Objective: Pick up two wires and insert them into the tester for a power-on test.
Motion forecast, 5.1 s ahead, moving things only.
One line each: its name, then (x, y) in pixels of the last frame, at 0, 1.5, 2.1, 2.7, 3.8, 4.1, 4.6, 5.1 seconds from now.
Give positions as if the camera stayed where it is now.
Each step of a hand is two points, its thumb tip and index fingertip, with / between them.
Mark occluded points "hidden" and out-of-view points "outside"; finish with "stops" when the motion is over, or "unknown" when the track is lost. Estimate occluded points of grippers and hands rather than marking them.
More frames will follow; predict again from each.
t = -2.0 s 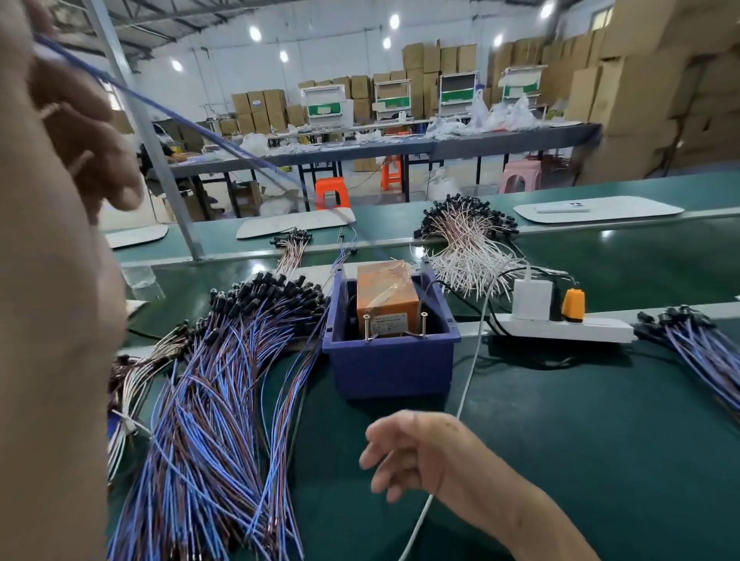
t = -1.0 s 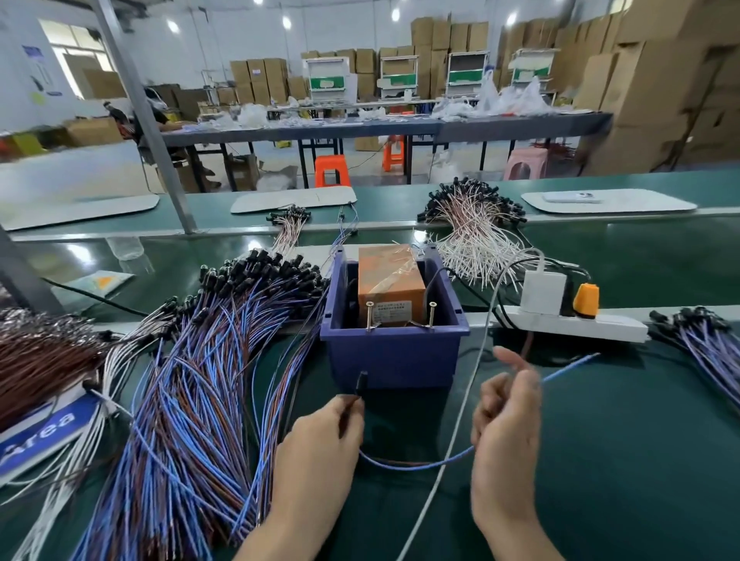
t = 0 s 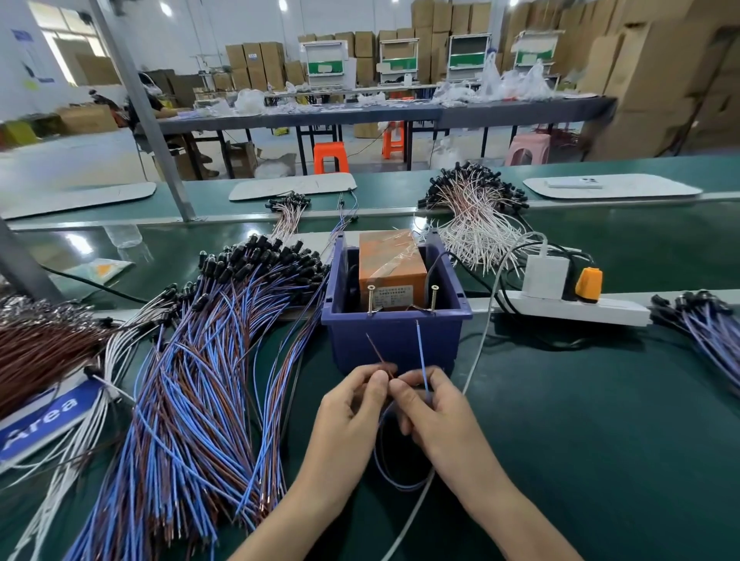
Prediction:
left hand: (381, 375)/(399, 375) (364, 359)/(376, 362) (376, 358)/(391, 356) (360, 344)/(375, 360) (364, 341)/(379, 356) stops
right hand: (389, 382)/(393, 389) (461, 350)/(451, 338) (462, 351)/(451, 337) (462, 351)/(453, 339) (459, 351)/(448, 340) stops

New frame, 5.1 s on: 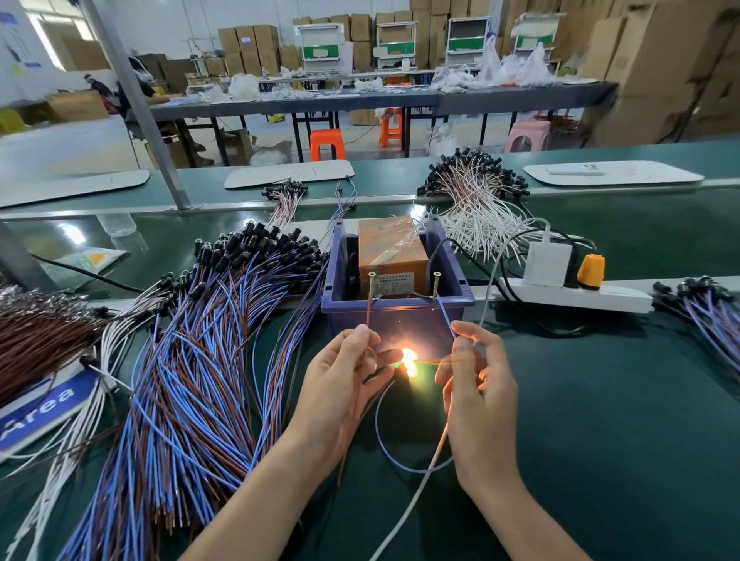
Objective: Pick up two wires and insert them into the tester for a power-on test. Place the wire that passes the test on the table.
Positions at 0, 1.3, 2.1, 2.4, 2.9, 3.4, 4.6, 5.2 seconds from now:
blue and brown wire pair with black lamp socket: (407, 468) (410, 475) (445, 460) (475, 457) (566, 391) outside hidden hidden
left hand: (369, 331)/(384, 344) (396, 348)/(400, 352) (386, 382)/(371, 393) (391, 367)/(388, 373) (424, 323)/(408, 309) (671, 247)/(667, 248) (479, 322)/(497, 318) (361, 363)/(377, 357)
right hand: (460, 338)/(449, 327) (413, 356)/(395, 344) (466, 333)/(445, 319) (549, 347)/(547, 322) (736, 407)/(648, 406) outside (508, 368)/(502, 329) (396, 372)/(370, 369)

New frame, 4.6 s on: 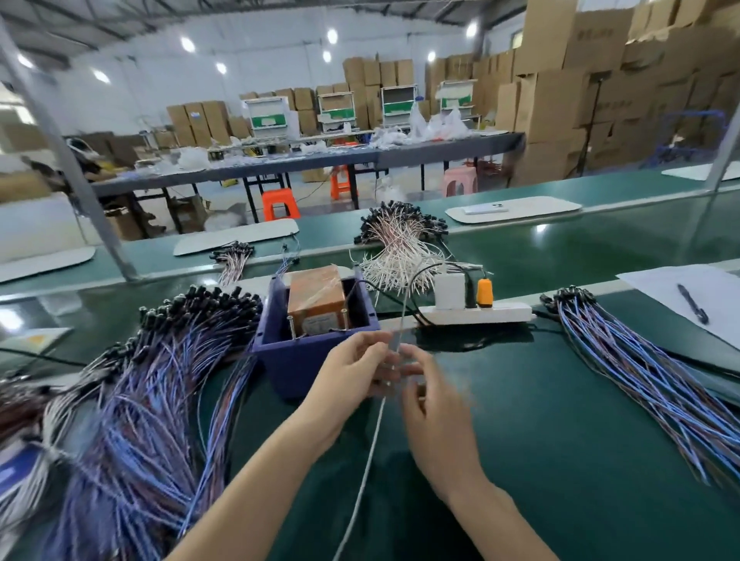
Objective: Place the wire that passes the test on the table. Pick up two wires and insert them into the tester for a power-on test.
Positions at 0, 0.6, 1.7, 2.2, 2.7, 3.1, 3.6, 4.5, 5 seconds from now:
blue and brown wire pair with black lamp socket: hidden hidden hidden hidden (294, 308) (324, 386) (316, 373) (331, 457) (323, 485)
left hand: (381, 345)/(394, 339) (293, 397)/(306, 389) (104, 346)/(104, 350) unknown
right hand: (405, 379)/(397, 347) (323, 400)/(298, 400) (324, 401)/(300, 402) (319, 393)/(295, 391) (296, 389)/(286, 357) (347, 348)/(333, 380) (350, 352)/(329, 342) (328, 361)/(313, 370) (313, 380)/(299, 394)

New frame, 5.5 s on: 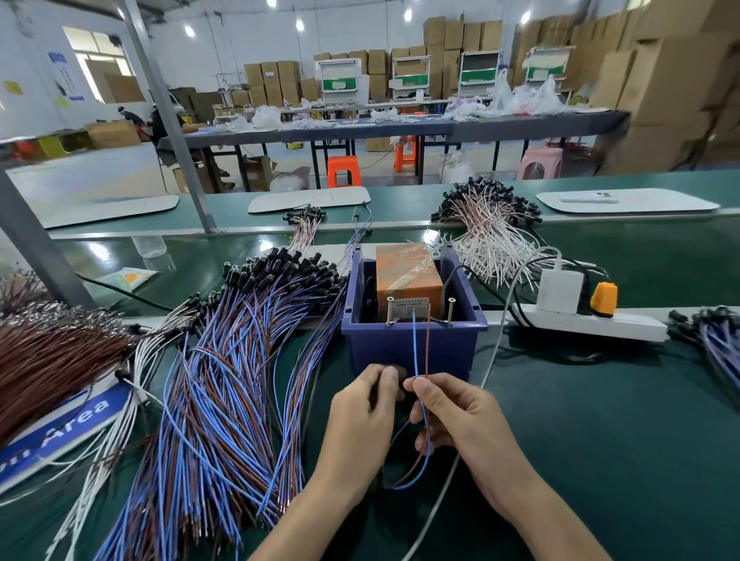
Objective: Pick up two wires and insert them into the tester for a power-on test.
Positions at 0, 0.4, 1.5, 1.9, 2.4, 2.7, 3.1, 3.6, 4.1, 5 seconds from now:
blue and brown wire pair with black lamp socket: (402, 484) (401, 489) (393, 454) (394, 456) (398, 462) (398, 463) (399, 464) (398, 469) (399, 469) (423, 500)
left hand: (390, 371)/(408, 387) (403, 366)/(416, 373) (350, 355)/(360, 329) (353, 353)/(358, 341) (363, 356)/(370, 351) (366, 358)/(373, 351) (365, 359)/(373, 353) (367, 359)/(374, 355) (369, 360)/(376, 356) (411, 371)/(409, 376)
right hand: (419, 383)/(400, 384) (408, 385)/(393, 390) (464, 369)/(463, 340) (464, 372)/(460, 341) (467, 372)/(462, 343) (466, 372)/(460, 343) (466, 373)/(458, 345) (463, 379)/(454, 348) (463, 376)/(456, 348) (418, 377)/(402, 373)

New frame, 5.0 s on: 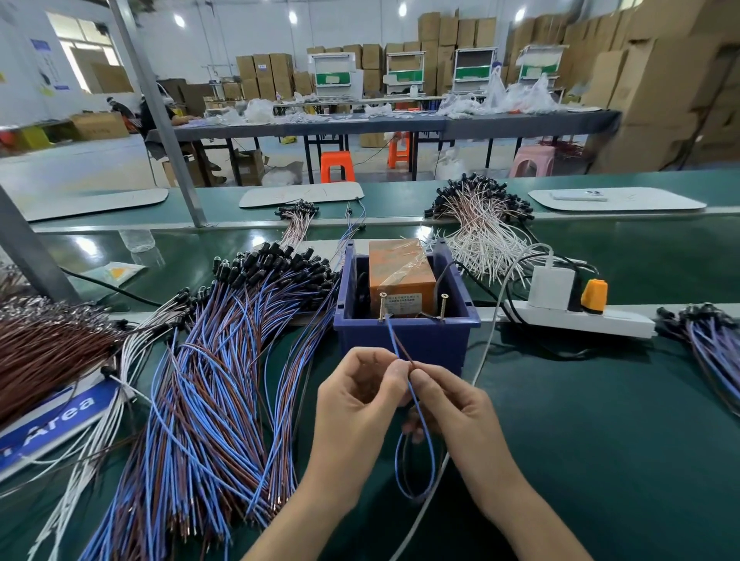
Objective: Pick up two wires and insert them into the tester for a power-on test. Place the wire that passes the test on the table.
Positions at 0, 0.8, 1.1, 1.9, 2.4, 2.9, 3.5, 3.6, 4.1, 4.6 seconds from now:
blue and brown wire pair with black lamp socket: (414, 496) (461, 490) (464, 474) (535, 413) outside outside hidden hidden hidden hidden
left hand: (403, 367)/(401, 373) (439, 416)/(427, 436) (443, 419)/(402, 443) (439, 351)/(412, 342) (655, 332)/(682, 332) (720, 333)/(725, 341) (670, 337)/(691, 353) (609, 347)/(634, 359) (327, 346)/(348, 354) (222, 289)/(215, 291)
right hand: (410, 373)/(394, 369) (470, 350)/(444, 368) (521, 347)/(500, 359) (639, 435)/(604, 427) outside outside (705, 457)/(716, 410) (627, 428)/(624, 387) (385, 387)/(369, 369) (397, 392)/(380, 387)

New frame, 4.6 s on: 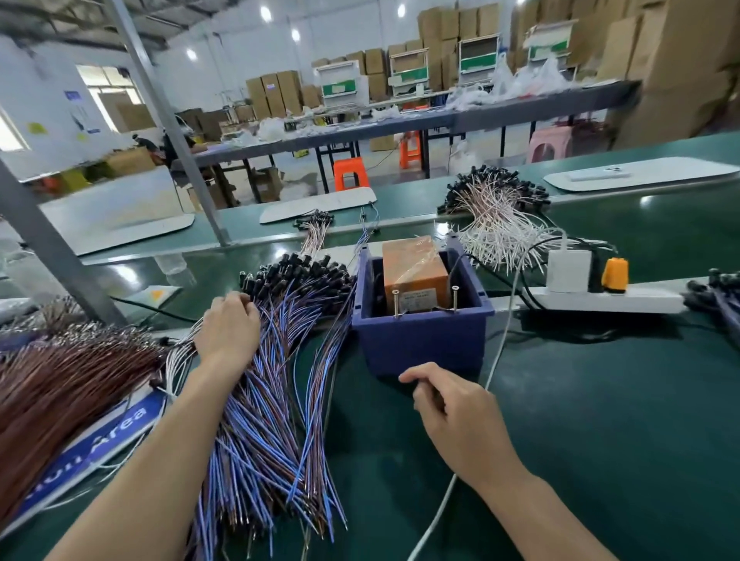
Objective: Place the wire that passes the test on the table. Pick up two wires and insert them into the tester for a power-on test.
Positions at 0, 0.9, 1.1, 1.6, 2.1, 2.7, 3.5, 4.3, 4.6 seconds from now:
blue and brown wire pair with black lamp socket: hidden (284, 264) (325, 238) (385, 396) (399, 382) (442, 340) (442, 444) (417, 483) (424, 483)
left hand: (248, 301)/(242, 303) (287, 134)/(277, 129) (306, 51)/(298, 52) (324, 279)/(329, 281) (311, 320)/(324, 317) (341, 332)/(346, 335) (417, 388)/(412, 393) (414, 352)/(427, 354) (422, 357)/(432, 358)
right hand: (417, 384)/(400, 380) (430, 387)/(406, 388) (417, 391)/(391, 391) (438, 362)/(418, 329) (401, 393)/(382, 388) (518, 330)/(462, 314) (470, 342)/(442, 336) (413, 384)/(406, 388) (424, 377)/(416, 375)

